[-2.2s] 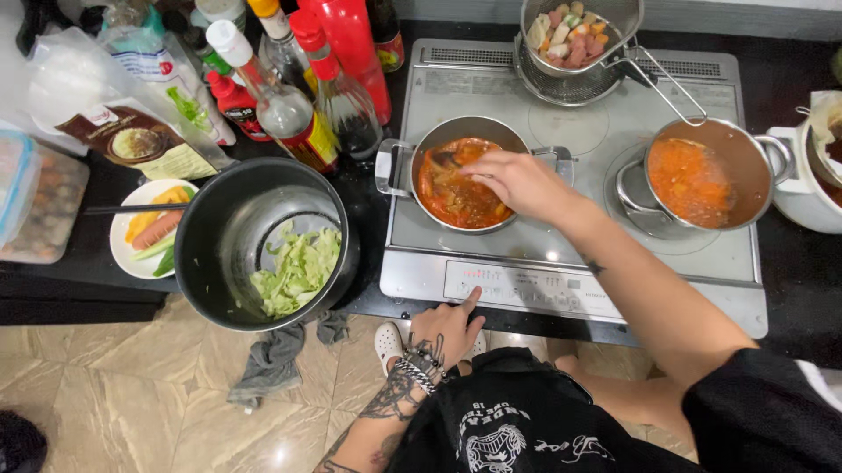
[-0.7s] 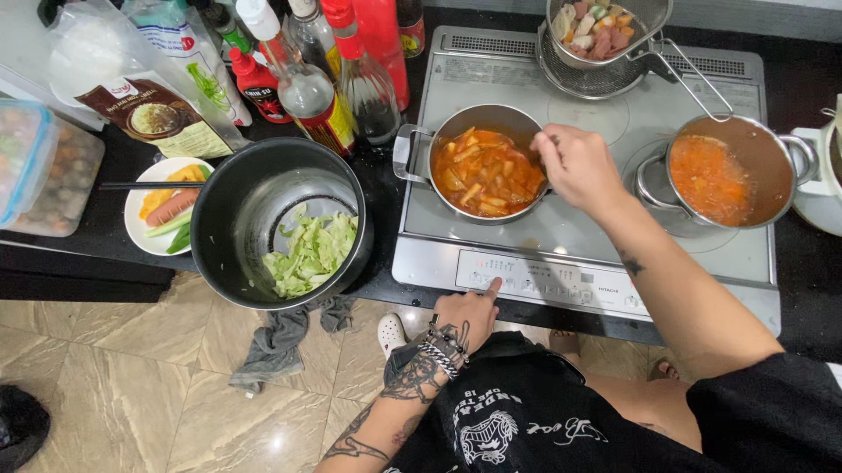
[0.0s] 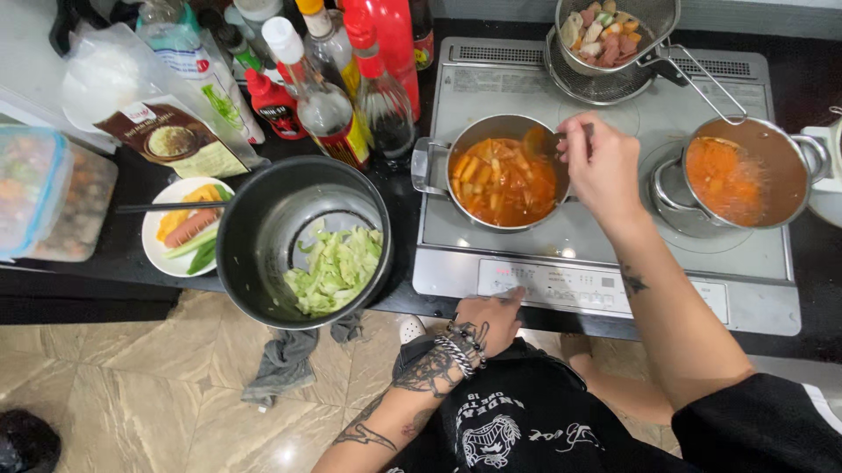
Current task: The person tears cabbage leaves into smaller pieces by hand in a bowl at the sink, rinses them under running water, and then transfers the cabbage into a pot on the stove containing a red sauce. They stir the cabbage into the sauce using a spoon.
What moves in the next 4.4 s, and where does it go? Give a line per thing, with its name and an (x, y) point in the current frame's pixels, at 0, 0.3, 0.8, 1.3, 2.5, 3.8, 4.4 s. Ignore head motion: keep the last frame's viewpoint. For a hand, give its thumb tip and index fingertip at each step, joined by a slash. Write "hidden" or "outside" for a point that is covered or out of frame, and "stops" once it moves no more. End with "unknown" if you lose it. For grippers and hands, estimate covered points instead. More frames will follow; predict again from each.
metal spoon: (546, 139) (480, 169) (561, 168) (523, 189) (552, 182) (542, 157) (565, 150)
handful of torn cabbage: (335, 268) (335, 268) (335, 268) (335, 268) (339, 257) (305, 231) (480, 103)
left hand: (518, 320)/(520, 282) (436, 312)/(447, 294) (342, 285)/(320, 225) (355, 300)/(366, 231) (355, 316)/(384, 239) (314, 246)/(286, 209) (488, 139)/(475, 86)
right hand: (569, 124)/(560, 131) (501, 186)/(499, 183) (571, 150)/(563, 151) (552, 196)/(550, 193) (563, 179)/(561, 181) (574, 147)/(557, 154) (609, 141)/(585, 150)

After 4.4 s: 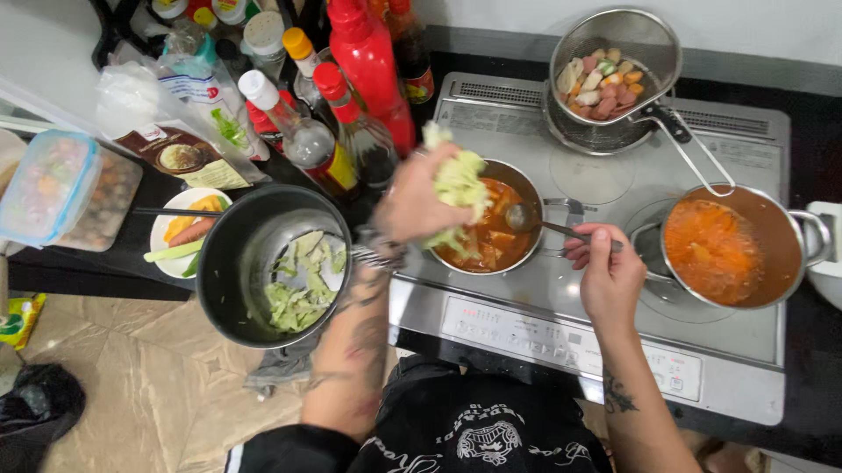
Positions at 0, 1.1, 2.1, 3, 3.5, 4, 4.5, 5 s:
metal spoon: (555, 227) (537, 205) (531, 198) (526, 233) (507, 235) (519, 208) (505, 226) (481, 251)
handful of torn cabbage: (458, 187) (493, 229) stops
handful of torn cabbage: (303, 286) (303, 286) (303, 286) (303, 286) (324, 299) (330, 294) (299, 294) (296, 293)
left hand: (472, 213)/(465, 159) (458, 189)/(468, 168) (336, 310)/(319, 248) (335, 325)/(353, 252) (323, 328)/(351, 257) (330, 311)/(357, 269) (305, 316)/(318, 261) (295, 317)/(308, 275)
right hand: (600, 227)/(577, 229) (539, 191)/(537, 188) (543, 175)/(537, 178) (530, 213)/(535, 217) (547, 208)/(527, 221) (531, 200)/(531, 200) (519, 235)/(516, 229) (507, 229)/(505, 251)

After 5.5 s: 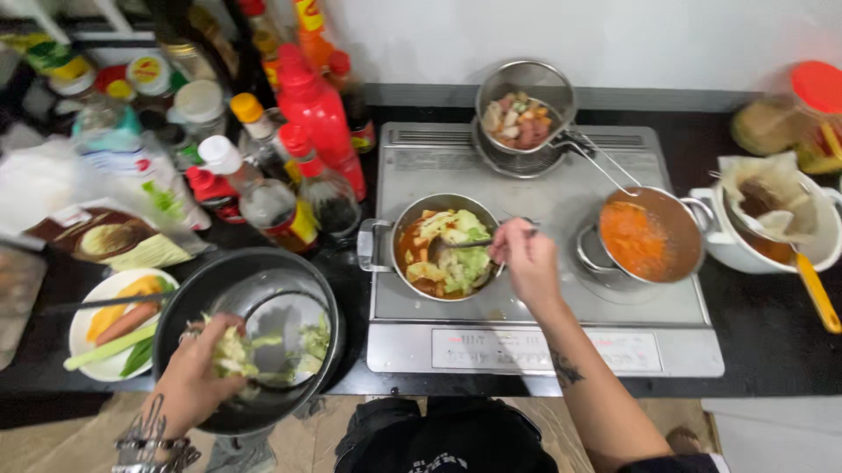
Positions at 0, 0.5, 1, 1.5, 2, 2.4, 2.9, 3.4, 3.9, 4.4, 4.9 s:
metal spoon: (471, 244) (496, 236) (505, 239) (495, 228) (435, 256) (459, 224) (441, 271) (482, 244) (508, 238) (493, 246) (480, 253)
handful of torn cabbage: (234, 352) (332, 243) (460, 253) (456, 249) (456, 249) (456, 249) (456, 249) (456, 249) hidden hidden hidden
small handful of cabbage scraps: (313, 347) (313, 347) (313, 347) (313, 347) (313, 347) (325, 343) (326, 367) (260, 335) (449, 236) hidden hidden
left hand: (243, 379)/(237, 332) (342, 271)/(336, 219) (444, 238)/(472, 220) (454, 215)/(463, 185) (278, 319)/(292, 286) (316, 353)/(349, 329) (326, 358)/(334, 351) (276, 348)/(274, 328) (437, 251)/(453, 215) (384, 251)/(397, 229) (370, 262)/(367, 243)
right hand: (507, 225)/(493, 248) (545, 236)/(520, 243) (545, 244)/(528, 244) (499, 214)/(492, 212) (457, 235)/(455, 251) (507, 213)/(493, 232) (462, 262)/(455, 272) (533, 225)/(507, 245) (531, 235)/(516, 232) (491, 231)/(490, 233) (511, 220)/(497, 237)

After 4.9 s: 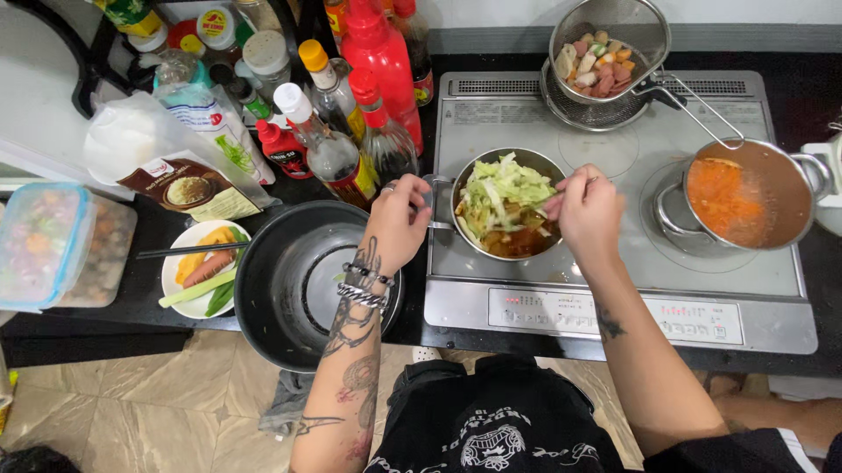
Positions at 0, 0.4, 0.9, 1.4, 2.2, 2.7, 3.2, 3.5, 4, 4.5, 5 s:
metal spoon: (542, 205) (558, 192) (512, 227) (551, 173) (557, 165) (513, 235) (521, 222) (526, 215) (524, 187) (530, 233) (531, 204)
right hand: (581, 168)/(562, 188) (566, 167)/(565, 176) (545, 217)/(540, 226) (561, 154)/(552, 162) (577, 158)/(572, 162) (541, 248)/(534, 242) (549, 186)/(553, 189) (533, 223)/(531, 222) (537, 191)/(530, 191) (578, 201)/(565, 215) (558, 168)/(550, 179)

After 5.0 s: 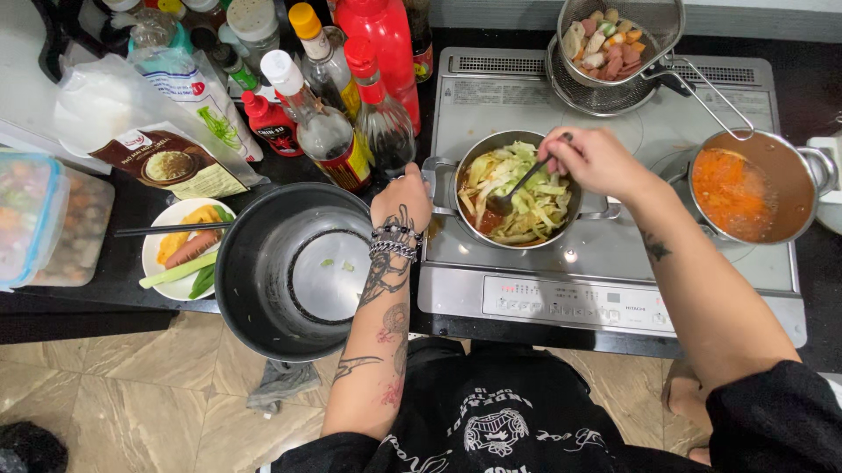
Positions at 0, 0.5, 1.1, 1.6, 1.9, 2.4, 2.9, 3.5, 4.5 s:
metal spoon: (522, 183) (567, 148) (522, 211) (521, 212) (519, 193) (564, 180) (574, 192) (560, 199) (568, 166)
right hand: (551, 145)/(543, 157) (597, 140)/(585, 145) (540, 239)/(535, 227) (561, 201)/(551, 200) (545, 179)/(543, 179) (568, 183)/(571, 180) (606, 161)/(583, 182) (564, 174)/(568, 174) (577, 162)/(578, 164)

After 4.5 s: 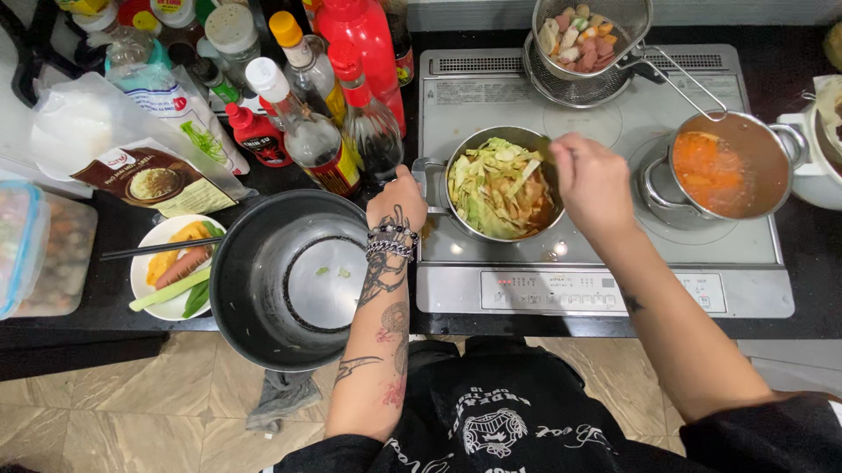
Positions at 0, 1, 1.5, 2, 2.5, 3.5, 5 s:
metal spoon: (547, 150) (509, 186) (489, 188) (504, 201) (512, 220) stops
left hand: (417, 185)/(402, 181) (414, 191)/(401, 182) (411, 193)/(400, 170) (410, 195)/(398, 175) (399, 188)/(391, 172) (413, 167)/(402, 159) (450, 176)/(428, 153)
right hand: (555, 146)/(556, 149) (526, 204)/(520, 196) (510, 170)/(506, 185) (521, 233)/(514, 219) (536, 277)/(527, 247) (601, 262)/(592, 268) (624, 213)/(624, 228)

